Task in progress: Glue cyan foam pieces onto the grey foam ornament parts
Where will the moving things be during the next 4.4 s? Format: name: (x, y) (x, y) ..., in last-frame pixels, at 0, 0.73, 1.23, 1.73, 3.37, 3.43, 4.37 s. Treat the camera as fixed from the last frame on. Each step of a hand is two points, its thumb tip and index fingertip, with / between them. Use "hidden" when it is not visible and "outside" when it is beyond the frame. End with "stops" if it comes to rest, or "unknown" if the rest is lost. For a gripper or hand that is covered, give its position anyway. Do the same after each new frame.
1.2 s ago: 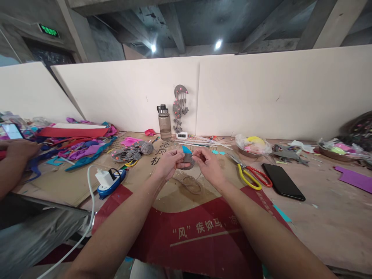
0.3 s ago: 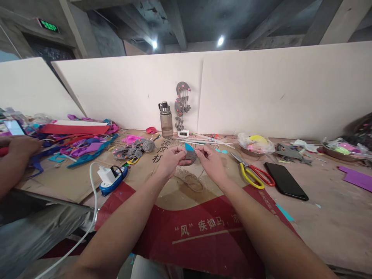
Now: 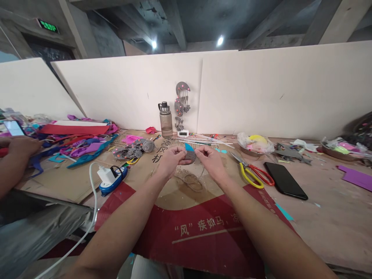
grey yarn-wrapped foam crescent with cyan tip: (189, 153) (191, 155) (193, 159) (196, 159) stops
left hand: (190, 151)/(185, 153) (191, 153)/(186, 156) (194, 155)/(192, 157) (199, 157)/(197, 159) (198, 153)/(196, 157) stops
right hand: (196, 151)/(196, 155) (195, 155)/(198, 156) (198, 156)/(200, 158) (198, 154)/(202, 160) unknown

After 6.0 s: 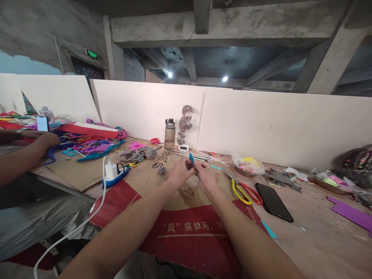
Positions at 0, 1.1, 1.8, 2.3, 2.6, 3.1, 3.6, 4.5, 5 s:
grey yarn-wrapped foam crescent with cyan tip: (190, 162) (191, 163) (179, 154) (178, 155) (179, 155) (179, 155) (180, 156) (184, 162) (176, 151)
blue hot glue gun: hidden hidden hidden hidden hidden hidden hidden (208, 172) (201, 170)
left hand: (194, 168)/(191, 165) (193, 160)/(190, 162) (180, 151)/(177, 154) (178, 152)/(177, 154) (180, 152)/(177, 155) (181, 152)/(179, 155) (181, 152)/(179, 155) (186, 160)/(186, 159) (176, 149)/(175, 151)
right hand: (194, 163)/(194, 166) (191, 163)/(191, 163) (193, 162)/(195, 166) (192, 162)/(194, 164) (193, 165)/(196, 164) (193, 164)/(195, 165) (192, 161)/(194, 165) (187, 165)/(189, 163) (203, 164)/(207, 166)

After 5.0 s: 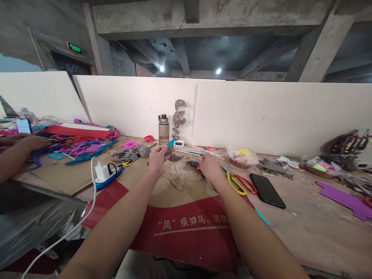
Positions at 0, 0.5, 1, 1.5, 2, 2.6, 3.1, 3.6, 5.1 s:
grey yarn-wrapped foam crescent with cyan tip: (169, 148) (171, 148) (169, 148) (169, 150) (170, 150) (170, 149) (169, 148) (170, 147) (184, 154)
blue hot glue gun: (196, 165) (203, 151) (193, 145) (187, 150) (187, 150) (187, 150) (189, 150) (198, 151) hidden
left hand: (169, 145)/(168, 148) (171, 146)/(170, 148) (170, 146)/(168, 148) (171, 146)/(170, 148) (172, 146)/(170, 148) (171, 146)/(170, 148) (170, 145)/(169, 146) (170, 145)/(169, 147) (184, 152)/(183, 153)
right hand: (198, 159)/(201, 160) (201, 162)/(201, 160) (189, 155)/(189, 152) (186, 159)/(185, 151) (185, 160)/(185, 151) (186, 159)/(186, 150) (187, 159)/(187, 152) (195, 158)/(196, 156) (189, 155)/(188, 157)

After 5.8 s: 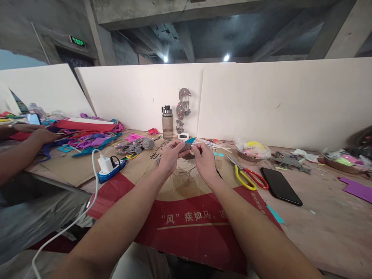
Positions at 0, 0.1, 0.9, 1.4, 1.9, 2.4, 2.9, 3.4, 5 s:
grey yarn-wrapped foam crescent with cyan tip: (187, 146) (187, 146) (189, 148) (188, 148) (190, 147) (189, 148) (191, 150) (188, 151) (150, 129)
grey yarn strand: (185, 176) (185, 176) (186, 177) (185, 176) (186, 175) (185, 175) (186, 176) (185, 178) (173, 175)
left hand: (186, 142)/(185, 145) (187, 142)/(184, 146) (190, 143)/(187, 146) (188, 143)/(186, 147) (189, 145)/(188, 147) (187, 144)/(185, 146) (191, 150)/(189, 147) (189, 150)/(188, 154) (144, 126)/(145, 130)
right hand: (194, 146)/(193, 150) (195, 145)/(194, 148) (198, 145)/(195, 149) (196, 145)/(195, 150) (197, 145)/(196, 150) (194, 146)/(193, 150) (194, 147)/(193, 152) (191, 149)/(189, 151) (176, 178)/(177, 183)

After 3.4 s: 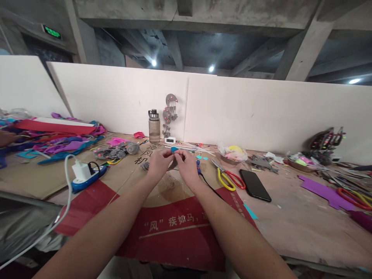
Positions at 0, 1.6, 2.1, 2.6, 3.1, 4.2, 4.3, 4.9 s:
grey yarn-wrapped foam crescent with cyan tip: (174, 156) (135, 133) (162, 143) (171, 149) (173, 151) (163, 147) (160, 147) (159, 148)
blue hot glue gun: (198, 165) (198, 165) (198, 165) hidden hidden (193, 150) (192, 143) (178, 143)
grey yarn strand: (170, 182) (158, 180) (167, 178) (175, 181) (175, 180) (169, 181) stops
left hand: (174, 154)/(174, 158) (128, 131)/(129, 135) (162, 142)/(163, 142) (172, 148)/(173, 150) (174, 149)/(171, 151) (162, 143)/(161, 146) (161, 143)/(159, 146) (159, 144)/(158, 146)
right hand: (176, 154)/(174, 155) (160, 183)/(161, 188) (168, 163)/(170, 159) (178, 150)/(178, 155) (183, 150)/(182, 151) (193, 158)/(193, 156) (191, 155)/(192, 152) (177, 156)/(180, 145)

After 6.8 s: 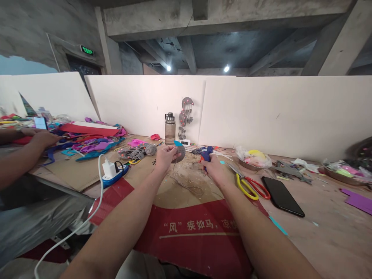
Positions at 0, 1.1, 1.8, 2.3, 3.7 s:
grey yarn-wrapped foam crescent with cyan tip: (180, 151) (189, 155) (191, 157) stops
blue hot glue gun: (205, 153) (216, 167) hidden hidden hidden
left hand: (180, 147)/(177, 151) (190, 154)/(189, 155) stops
right hand: (202, 162)/(203, 159) (196, 156)/(196, 157) (199, 154)/(196, 155) (197, 155)/(195, 158) (195, 157)/(200, 159)

